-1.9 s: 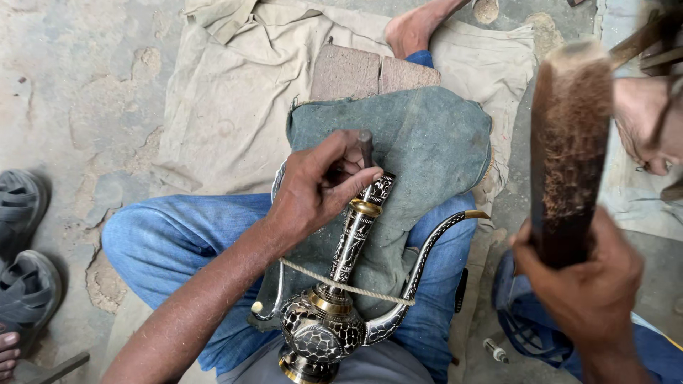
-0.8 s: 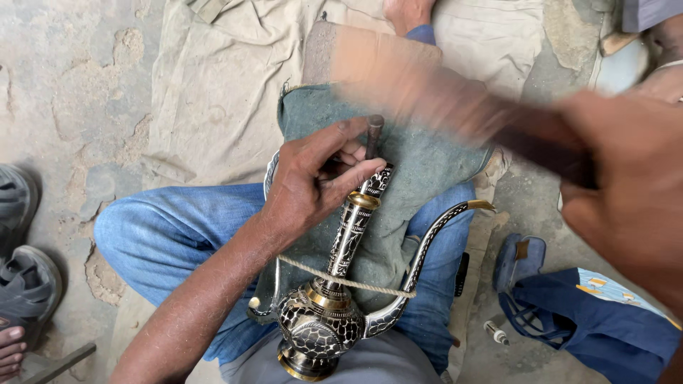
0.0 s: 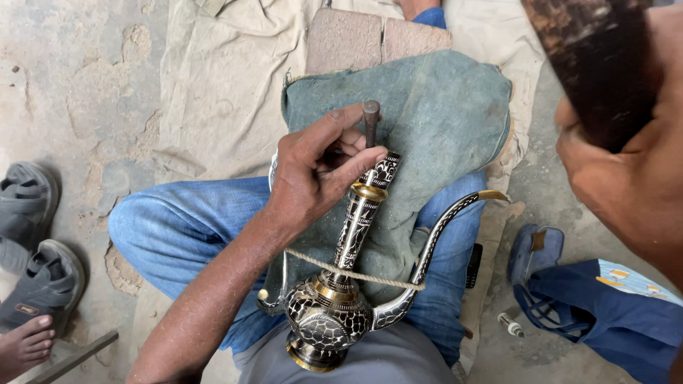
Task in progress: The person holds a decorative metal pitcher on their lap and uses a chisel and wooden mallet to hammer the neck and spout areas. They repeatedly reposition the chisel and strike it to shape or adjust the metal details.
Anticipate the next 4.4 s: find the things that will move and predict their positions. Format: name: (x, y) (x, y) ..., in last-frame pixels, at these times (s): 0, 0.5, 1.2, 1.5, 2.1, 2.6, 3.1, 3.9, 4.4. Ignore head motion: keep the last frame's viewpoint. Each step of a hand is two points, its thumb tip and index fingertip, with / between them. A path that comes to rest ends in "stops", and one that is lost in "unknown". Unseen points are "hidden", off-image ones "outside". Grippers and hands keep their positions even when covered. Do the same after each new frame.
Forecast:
small metal chisel: (370, 126) (370, 124) (369, 128) (367, 127) (434, 172) (446, 175) (448, 174) (444, 165) (443, 159)
wooden mallet stick: (592, 59) (512, 64) (453, 90) (583, 70) (581, 221) (538, 207) (544, 204) (519, 188) (508, 185)
left hand: (379, 158)/(368, 110) (379, 159)/(368, 111) (377, 159)/(365, 113) (377, 158)/(364, 114) (422, 191)/(452, 158) (431, 188)/(471, 159) (436, 183)/(477, 157) (430, 181)/(465, 152) (429, 175)/(464, 141)
right hand: (564, 125)/(584, 73) (577, 153)/(557, 103) (572, 141)/(542, 84) (559, 137)/(543, 89) (493, 262)/(524, 233) (495, 250)/(517, 235) (500, 243)/(518, 230) (505, 227)/(521, 213) (507, 223)/(525, 206)

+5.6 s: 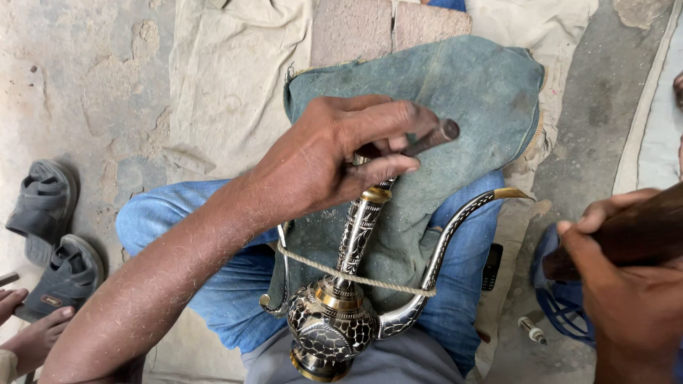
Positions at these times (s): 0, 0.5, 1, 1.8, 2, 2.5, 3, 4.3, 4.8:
small metal chisel: (427, 142) (407, 142) (415, 127) (445, 163) (448, 160) (355, 128) (350, 150) (443, 240) (457, 242)
wooden mallet stick: (635, 233) (526, 139) (566, 96) (654, 191) (620, 157) (603, 136) (487, 103) (578, 275) (542, 252)
left hand: (417, 171)/(433, 127) (407, 168)/(420, 127) (410, 161)/(409, 123) (439, 186)/(460, 146) (434, 185)/(460, 141) (374, 157)/(355, 122) (370, 171)/(340, 131) (431, 258)/(454, 227) (442, 255)/(473, 225)
right hand: (572, 221)/(606, 195) (588, 172)/(592, 145) (576, 158)/(584, 133) (567, 215)/(605, 184) (553, 214)/(580, 184) (549, 212)/(575, 198) (592, 108)/(588, 84) (495, 343)/(510, 301) (510, 334)/(527, 304)

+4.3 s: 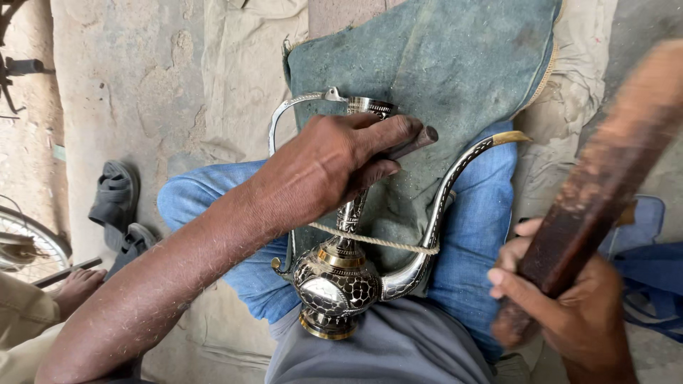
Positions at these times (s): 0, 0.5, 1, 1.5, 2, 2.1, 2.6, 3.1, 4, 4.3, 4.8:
small metal chisel: (408, 146) (427, 151) (421, 152) (420, 154) (419, 157) (418, 157) (417, 160) (417, 162) (369, 123) (355, 130) (347, 128)
wooden mallet stick: (592, 192) (556, 180) (514, 203) (578, 201) (509, 216) (551, 211) (580, 230) (574, 267) (565, 237) (612, 248) (540, 98)
left hand: (397, 168)/(416, 130) (413, 168)/(442, 130) (407, 171)/(439, 134) (411, 171)/(445, 134) (410, 173)/(444, 133) (405, 175)/(443, 136) (407, 173)/(442, 139) (404, 171)/(442, 142) (373, 155)/(383, 104) (353, 165)/(356, 121) (342, 159)/(350, 110)
right hand: (497, 278)/(513, 232) (522, 275)/(540, 240) (502, 281)/(524, 260) (500, 247)/(519, 243) (491, 285)/(513, 261) (499, 263)/(524, 248) (493, 267)/(510, 270) (494, 264)/(510, 262) (512, 261)/(531, 239) (557, 258)/(616, 218) (578, 182)/(584, 151)

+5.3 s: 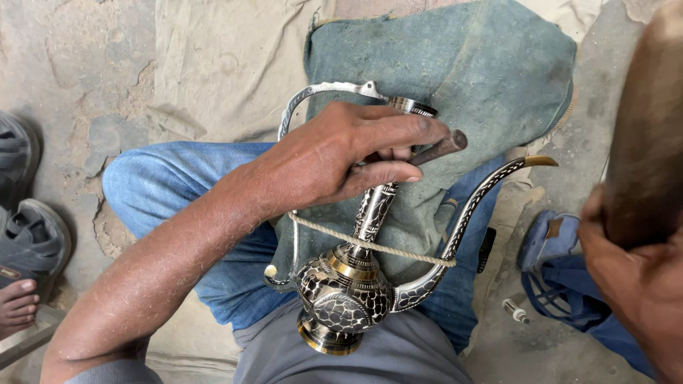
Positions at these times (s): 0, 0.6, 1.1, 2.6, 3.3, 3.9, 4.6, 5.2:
small metal chisel: (433, 151) (427, 151) (421, 157) (357, 111) (365, 120) (363, 124) (355, 128) (354, 140)
wooden mallet stick: (648, 128) (663, 137) outside outside (599, 101) outside outside outside
left hand: (420, 182)/(446, 131) (412, 180)/(447, 129) (402, 186)/(434, 140) (364, 149)/(351, 115) (365, 159)/(366, 106) (357, 163)/(369, 98) (349, 165)/(364, 107) (347, 174)/(361, 121)
right hand: (584, 215)/(592, 209) (596, 217)/(619, 196) (603, 227)/(635, 231) (633, 216)/(650, 208) outside outside outside outside

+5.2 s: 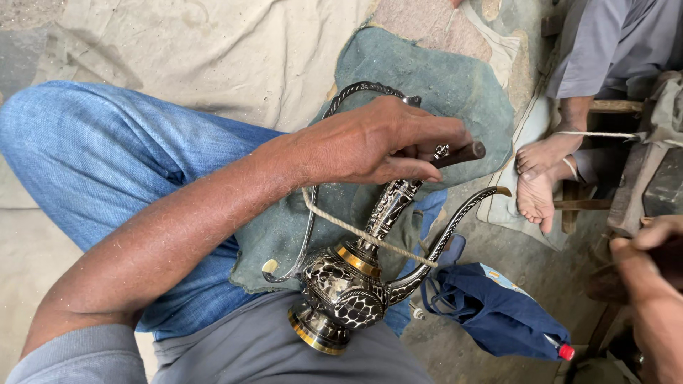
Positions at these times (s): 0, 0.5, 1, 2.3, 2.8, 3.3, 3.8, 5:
small metal chisel: (452, 158) (454, 160) (452, 164) (478, 176) (493, 188) (502, 206) (489, 208) (306, 125)
wooden mallet stick: (646, 272) (665, 252) (573, 213) (615, 253) (574, 253) (498, 216) (512, 256) (471, 257)
left hand: (439, 184)/(461, 144) (444, 186)/(472, 152) (440, 191)/(464, 153) (467, 198)/(489, 163) (482, 208)/(500, 177) (491, 219)/(517, 198) (477, 210)/(502, 197) (305, 146)/(305, 114)
right hand: (614, 247)/(629, 251) (607, 252)/(614, 252) (621, 291)/(621, 249) (572, 243)/(591, 234) (524, 247)/(547, 243) (487, 257)/(499, 247) (467, 260)/(483, 256) (434, 269)/(449, 253)

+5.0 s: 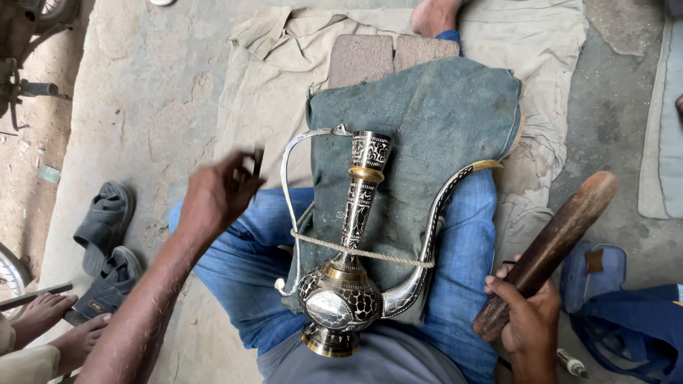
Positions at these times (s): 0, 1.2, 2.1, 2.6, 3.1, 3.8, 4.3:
small metal chisel: (257, 167) (344, 206) (356, 218) (358, 218) (349, 219) (349, 220) (345, 199)
wooden mallet stick: (546, 254) (542, 232) (508, 186) (504, 231) (493, 227) (566, 247) (568, 183)
left hand: (261, 182)/(255, 160) (341, 228)/(347, 198) (346, 239)/(360, 203) (347, 240)/(360, 204) (341, 241)/(352, 208) (340, 241)/(360, 206) (345, 223)/(343, 196)
right hand: (489, 277)/(514, 254) (488, 269)/(510, 253) (471, 253)/(482, 232) (511, 285)/(521, 269) (495, 283)/(501, 262) (512, 285)/(526, 270) (538, 264)/(537, 254)

